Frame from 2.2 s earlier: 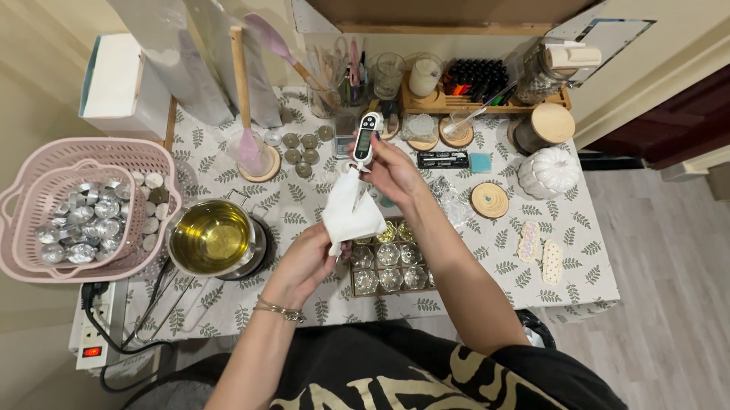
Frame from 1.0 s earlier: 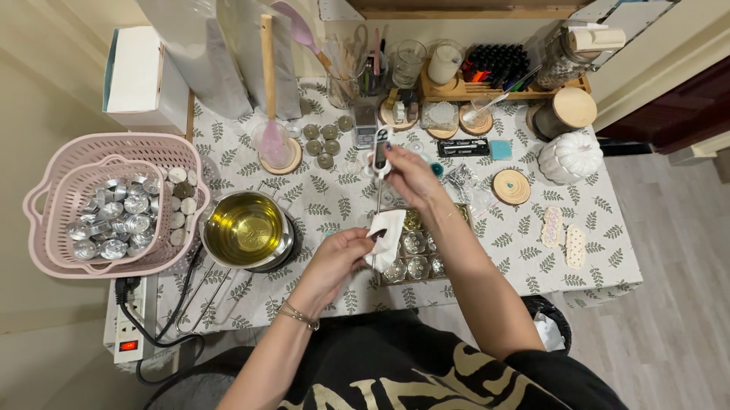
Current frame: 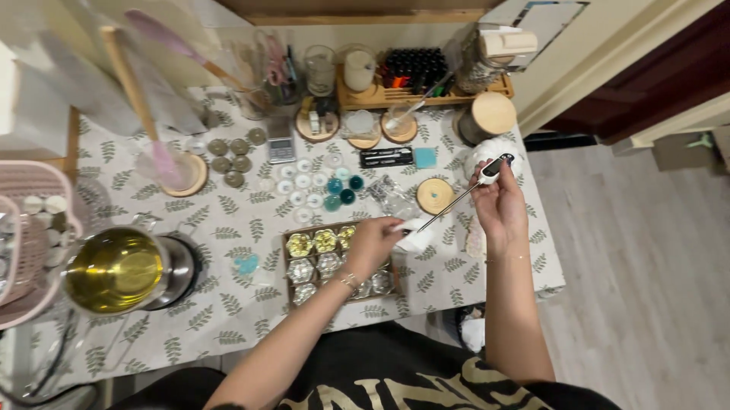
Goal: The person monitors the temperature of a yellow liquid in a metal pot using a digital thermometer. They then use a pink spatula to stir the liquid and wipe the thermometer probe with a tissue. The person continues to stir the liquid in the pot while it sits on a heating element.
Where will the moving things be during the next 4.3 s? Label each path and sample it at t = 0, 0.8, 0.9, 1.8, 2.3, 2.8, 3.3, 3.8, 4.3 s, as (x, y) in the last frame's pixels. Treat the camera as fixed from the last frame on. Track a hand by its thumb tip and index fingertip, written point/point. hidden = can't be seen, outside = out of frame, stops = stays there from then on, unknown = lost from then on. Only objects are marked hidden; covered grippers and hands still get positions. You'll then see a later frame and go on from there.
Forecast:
white digital probe thermometer: (486, 177) (394, 163) (378, 167) (384, 178) (372, 147) (360, 142) (364, 140) (348, 151) (342, 31)
tiny white probe cap: (254, 282) hidden hidden (260, 266) (235, 241) (228, 253) (234, 258) hidden hidden
left hand: (398, 237)/(399, 225) (258, 283)/(252, 272) (266, 288)/(262, 273) (265, 272)/(258, 258) (247, 253)/(229, 217) (236, 263)/(210, 227) (243, 265)/(217, 229) (255, 259)/(237, 225) (191, 189)/(203, 175)
right hand: (507, 164)/(491, 163) (413, 156)/(400, 154) (388, 159)/(375, 158) (399, 173)/(391, 171) (393, 137)/(383, 127) (376, 134)/(372, 116) (377, 137)/(374, 116) (353, 151)/(347, 131) (350, 19)/(338, 13)

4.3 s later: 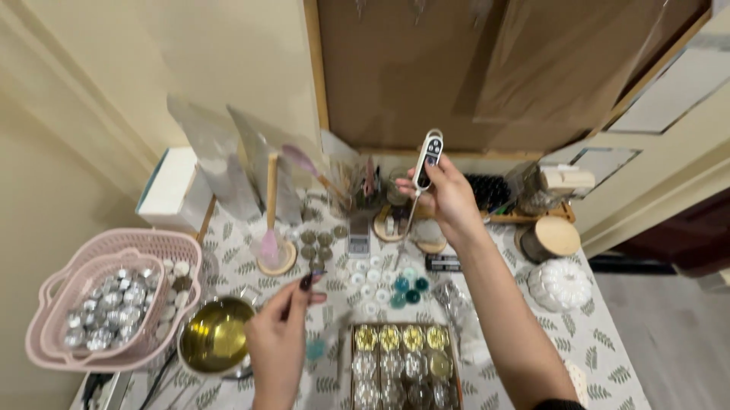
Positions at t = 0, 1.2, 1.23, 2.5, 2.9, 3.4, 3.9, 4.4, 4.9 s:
white digital probe thermometer: (425, 171) (412, 59) (412, 60) hidden (409, 80) stops
pink spatula with wooden handle: (271, 219) (271, 219) (271, 219) (271, 219) (271, 219) (271, 219) (271, 219) (279, 207) (317, 248)
left hand: (306, 289)/(313, 277) (342, 242)/(336, 222) (341, 242)/(335, 222) (339, 348)/(329, 333) (276, 387)/(284, 362) outside (120, 392)/(113, 374) outside/(162, 392) (215, 403)/(227, 375)
right hand: (432, 163)/(420, 157) (400, 68)/(410, 71) (399, 70)/(408, 75) (457, 332)/(449, 327) (402, 324)/(394, 325) (366, 332)/(361, 328) (277, 221)/(286, 210) (271, 201)/(281, 204) (341, 241)/(337, 246)

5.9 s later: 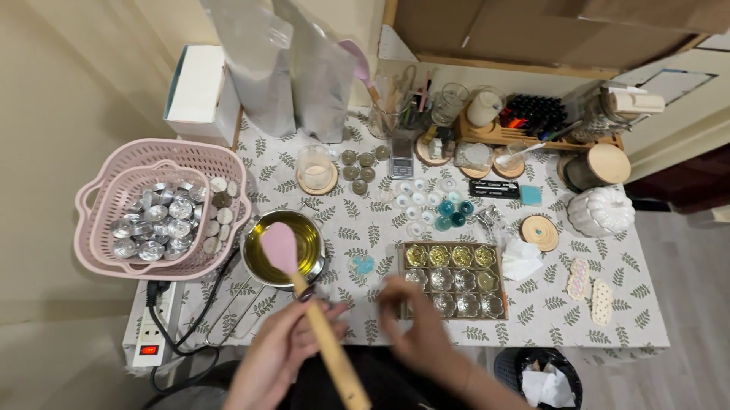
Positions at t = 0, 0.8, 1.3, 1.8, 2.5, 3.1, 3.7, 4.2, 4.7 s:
pink spatula with wooden handle: (308, 302) (249, 301) (257, 293) (255, 294) (252, 289) (249, 287) (230, 282) (227, 279) (248, 295)
small white spoon: (522, 151) (522, 151) (530, 141) (531, 143) (544, 143) (432, 171) (344, 229) (335, 231) (319, 246)
left hand: (297, 303)/(320, 307) (245, 319)/(249, 336) (249, 303)/(249, 324) (263, 303)/(244, 304) (256, 300)/(246, 312) (249, 288)/(238, 312) (226, 282)/(211, 300) (224, 278)/(205, 297) (234, 302)/(229, 318)
right hand: (385, 308)/(386, 283) (553, 137)/(557, 128) (538, 135)/(542, 134) (541, 134)/(543, 134) (563, 142)/(569, 142) (464, 177)/(454, 171) (379, 235)/(374, 231) (367, 237)/(362, 234) (345, 248)/(338, 240)

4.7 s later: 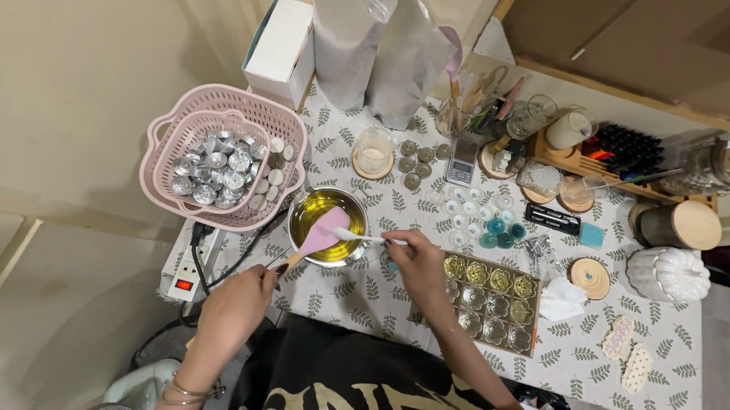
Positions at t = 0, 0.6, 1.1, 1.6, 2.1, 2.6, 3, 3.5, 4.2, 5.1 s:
pink spatula with wooden handle: (284, 266) (277, 275) (272, 278) (274, 280) (277, 278) (278, 283) stops
small white spoon: (365, 238) (348, 221) (347, 219) (346, 232) (341, 245) (352, 238) (342, 245) (339, 248) (342, 235) (336, 226)
left hand: (273, 272)/(264, 285) (263, 287)/(258, 295) (256, 292)/(250, 299) (258, 292)/(255, 298) (259, 290)/(257, 305) (262, 293)/(259, 296) (266, 293)/(265, 305) stops
right hand: (390, 248)/(385, 237) (373, 230)/(364, 222) (376, 230)/(366, 222) (375, 242)/(365, 236) (373, 247)/(364, 240) (379, 246)/(370, 239) (370, 251)/(364, 245) (361, 261)/(355, 254) (353, 248)/(350, 247) (349, 235)/(346, 233)

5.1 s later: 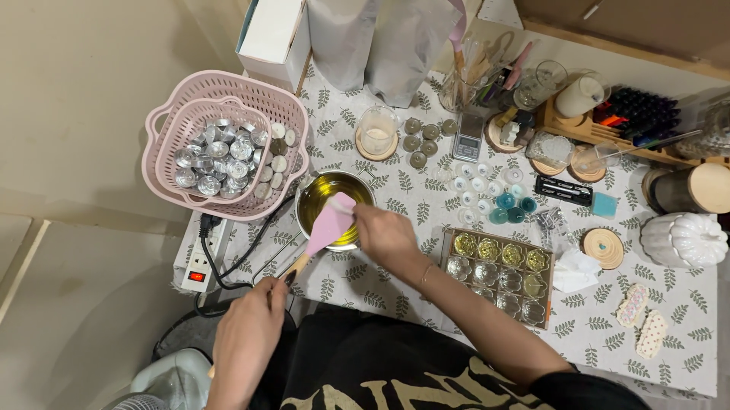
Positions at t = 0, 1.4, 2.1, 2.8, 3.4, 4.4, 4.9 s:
pink spatula with wooden handle: (293, 270) (264, 273) (256, 271) (256, 262) (259, 263) (266, 259) (259, 266)
small white spoon: (344, 208) (331, 217) (333, 215) (336, 219) (346, 210) (332, 230) (348, 215)
left hand: (281, 283)/(279, 287) (262, 288)/(251, 280) (255, 283)/(247, 276) (256, 275)/(248, 266) (256, 277)/(250, 270) (262, 274)/(258, 265) (256, 278)/(251, 269)
right hand: (359, 217)/(356, 215) (345, 230)/(340, 224) (348, 228)/(346, 223) (353, 230)/(351, 224) (364, 224)/(362, 213) (353, 240)/(348, 229) (355, 224)/(352, 220)

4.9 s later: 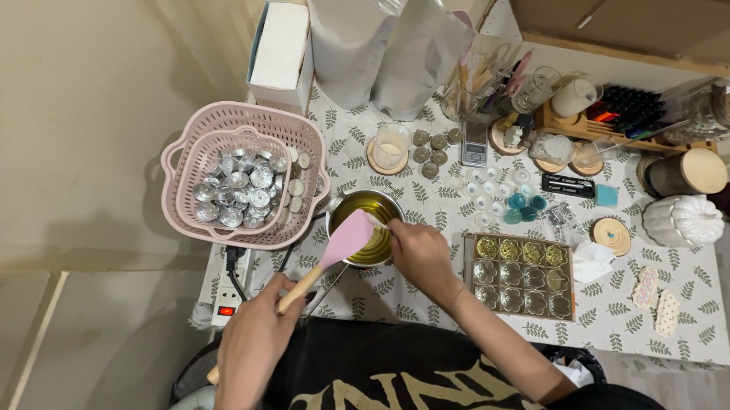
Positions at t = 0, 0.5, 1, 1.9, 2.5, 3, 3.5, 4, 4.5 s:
pink spatula with wooden handle: (300, 288) (303, 289) (316, 288) (319, 290) (314, 284) (311, 292) stops
small white spoon: (381, 227) (382, 214) (362, 248) (372, 226) (371, 231) (380, 228) (383, 221) (378, 233) (359, 240)
left hand: (300, 301)/(292, 293) (302, 303)/(295, 297) (302, 296)/(310, 320) (309, 292)/(311, 321) (301, 290)/(304, 317) (302, 299)/(304, 323) stops
right hand: (390, 235)/(385, 232) (396, 223)/(395, 218) (385, 258)/(377, 247) (386, 243)/(381, 235) (382, 242)/(378, 236) (391, 241)/(385, 235) (399, 235)/(395, 229) (392, 247)/(388, 240) (384, 251)/(379, 244)

